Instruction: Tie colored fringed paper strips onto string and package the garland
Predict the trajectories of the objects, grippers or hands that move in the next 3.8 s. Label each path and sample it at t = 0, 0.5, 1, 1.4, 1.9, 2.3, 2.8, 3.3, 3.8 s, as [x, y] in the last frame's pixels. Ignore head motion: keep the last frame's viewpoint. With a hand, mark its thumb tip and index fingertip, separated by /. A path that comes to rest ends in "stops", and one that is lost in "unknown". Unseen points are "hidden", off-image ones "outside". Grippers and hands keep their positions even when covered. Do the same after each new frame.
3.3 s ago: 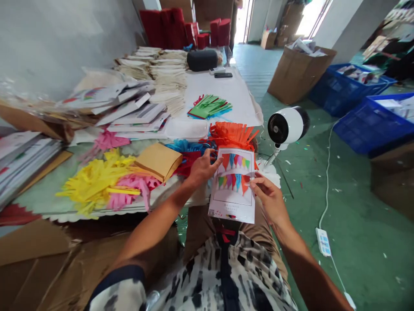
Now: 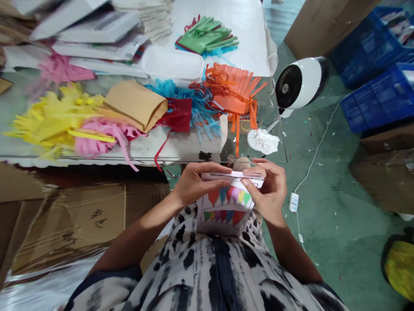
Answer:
white printed garland package: [226, 203] [228, 207] [228, 208] [228, 208] [228, 211] [228, 212] [228, 209] [230, 204] [220, 196]
left hand: [231, 185]/[231, 173] [235, 184]/[235, 174] [238, 186]/[239, 175] [237, 185]/[238, 175] [238, 188]/[238, 177] [237, 188]/[238, 177] [237, 186]/[236, 175] [234, 194]/[235, 163] [220, 190]/[225, 178]
right hand: [244, 178]/[257, 170] [249, 187]/[250, 187] [245, 179]/[247, 180] [243, 178]/[247, 171] [247, 185]/[240, 180] [260, 185]/[252, 176] [251, 188]/[248, 186] [249, 194]/[248, 174] [238, 193]/[238, 180]

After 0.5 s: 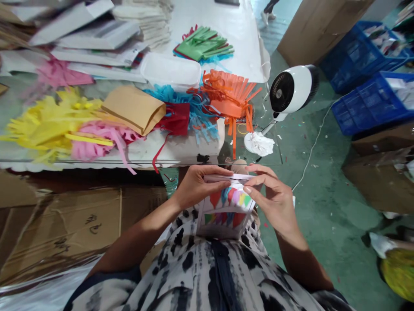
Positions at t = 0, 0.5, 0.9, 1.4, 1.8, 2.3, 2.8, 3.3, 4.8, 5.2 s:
white printed garland package: [226, 206] [226, 207] [227, 207] [227, 209] [227, 210] [227, 208] [230, 203] [225, 193] outside outside
left hand: [232, 185]/[233, 175] [236, 187]/[236, 177] [234, 186]/[235, 176] [235, 188]/[236, 178] [235, 189]/[236, 178] [234, 187]/[234, 177] [232, 194]/[233, 165] [218, 191]/[222, 179] outside outside
right hand: [246, 188]/[247, 188] [242, 180]/[244, 181] [240, 180]/[244, 172] [244, 186]/[237, 181] [256, 185]/[248, 176] [248, 189]/[245, 187] [246, 194]/[245, 175] [236, 194]/[235, 181] unknown

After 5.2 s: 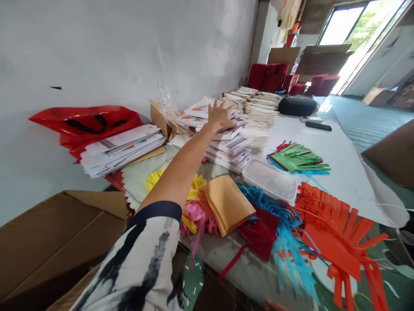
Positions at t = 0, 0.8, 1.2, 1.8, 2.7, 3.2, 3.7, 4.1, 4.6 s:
brown paper sticker sheet: [228, 204] [228, 204] [228, 204] [228, 204] [211, 169] [201, 158] stops
white printed garland package: [206, 111] [195, 115] stops
orange fringed paper sheet: [333, 238] [333, 238] [333, 238] [333, 238] [333, 238] [333, 238] [333, 238] [333, 238] [347, 244]
left hand: [236, 124]/[234, 107] [212, 134]/[212, 121] [131, 169]/[134, 171] [194, 238]/[204, 221] [198, 172]/[207, 170] [210, 168]/[208, 160] [273, 260]/[286, 263] [290, 303]/[301, 300] [280, 280]/[289, 276]

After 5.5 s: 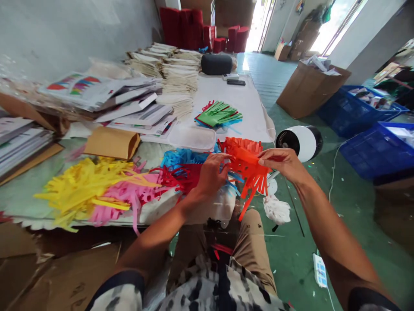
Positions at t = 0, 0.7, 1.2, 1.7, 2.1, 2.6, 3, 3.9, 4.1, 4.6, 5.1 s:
orange fringed paper sheet: [248, 162] [252, 151] [259, 164] [271, 216] [249, 265] outside [218, 213] [213, 215] stops
left hand: [227, 165]/[233, 159] [233, 129]/[232, 130] [248, 130]/[236, 127] [263, 210]/[250, 202] [256, 300]/[230, 257] unknown
right hand: [258, 163]/[260, 163] [270, 122]/[274, 124] [297, 152]/[298, 153] [363, 225]/[302, 207] [281, 295]/[259, 247] [283, 298]/[299, 298] [236, 210]/[236, 200] [237, 174]/[232, 165] [229, 219]/[221, 200] [231, 230]/[231, 233] [229, 213]/[235, 218]

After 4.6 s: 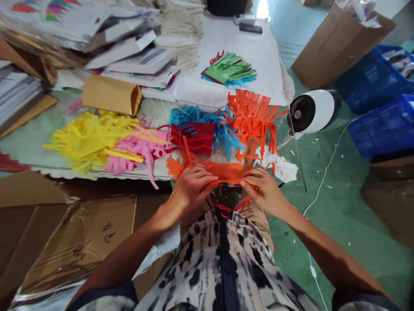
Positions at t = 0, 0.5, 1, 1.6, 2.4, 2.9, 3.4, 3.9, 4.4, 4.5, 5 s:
orange fringed paper sheet: [224, 173] [221, 172] [219, 172] [213, 175] [218, 174] [220, 171] [221, 170] [227, 171] [225, 175] stops
left hand: [215, 184]/[219, 181] [205, 171]/[206, 169] [205, 172]/[202, 172] [189, 175]/[191, 180] [215, 188]/[222, 179] [217, 185]/[225, 175] [209, 188]/[216, 177] [224, 191]/[232, 179] [219, 184]/[222, 182] [220, 181]/[222, 181] [211, 174]/[208, 175]
right hand: [242, 182]/[240, 186] [238, 171]/[243, 176] [236, 170]/[244, 177] [237, 172]/[239, 174] [234, 172]/[241, 177] [245, 168]/[249, 168] [239, 189]/[231, 176] [238, 186]/[233, 178] [240, 188]/[233, 181] [234, 190]/[230, 175] [243, 179]/[241, 180]

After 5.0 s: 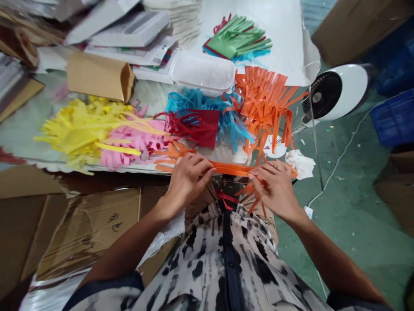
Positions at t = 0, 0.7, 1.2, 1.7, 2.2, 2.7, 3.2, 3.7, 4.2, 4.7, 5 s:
left hand: [215, 169]/[211, 170] [222, 171]/[232, 168] [214, 174]/[221, 173] [229, 170]/[228, 171] [215, 164]/[210, 167] [207, 169]/[216, 170] [228, 166]/[227, 168] [222, 165]/[218, 166] [218, 163]/[211, 164] [215, 162]/[227, 161] [222, 180]/[234, 174]
right hand: [252, 175]/[249, 176] [248, 179]/[236, 175] [257, 183]/[247, 177] [243, 172]/[240, 171] [249, 163]/[251, 168] [253, 174]/[242, 172] [250, 174]/[245, 172] [247, 168]/[247, 171] [250, 169]/[250, 172] [253, 172]/[250, 167] [242, 181]/[231, 177]

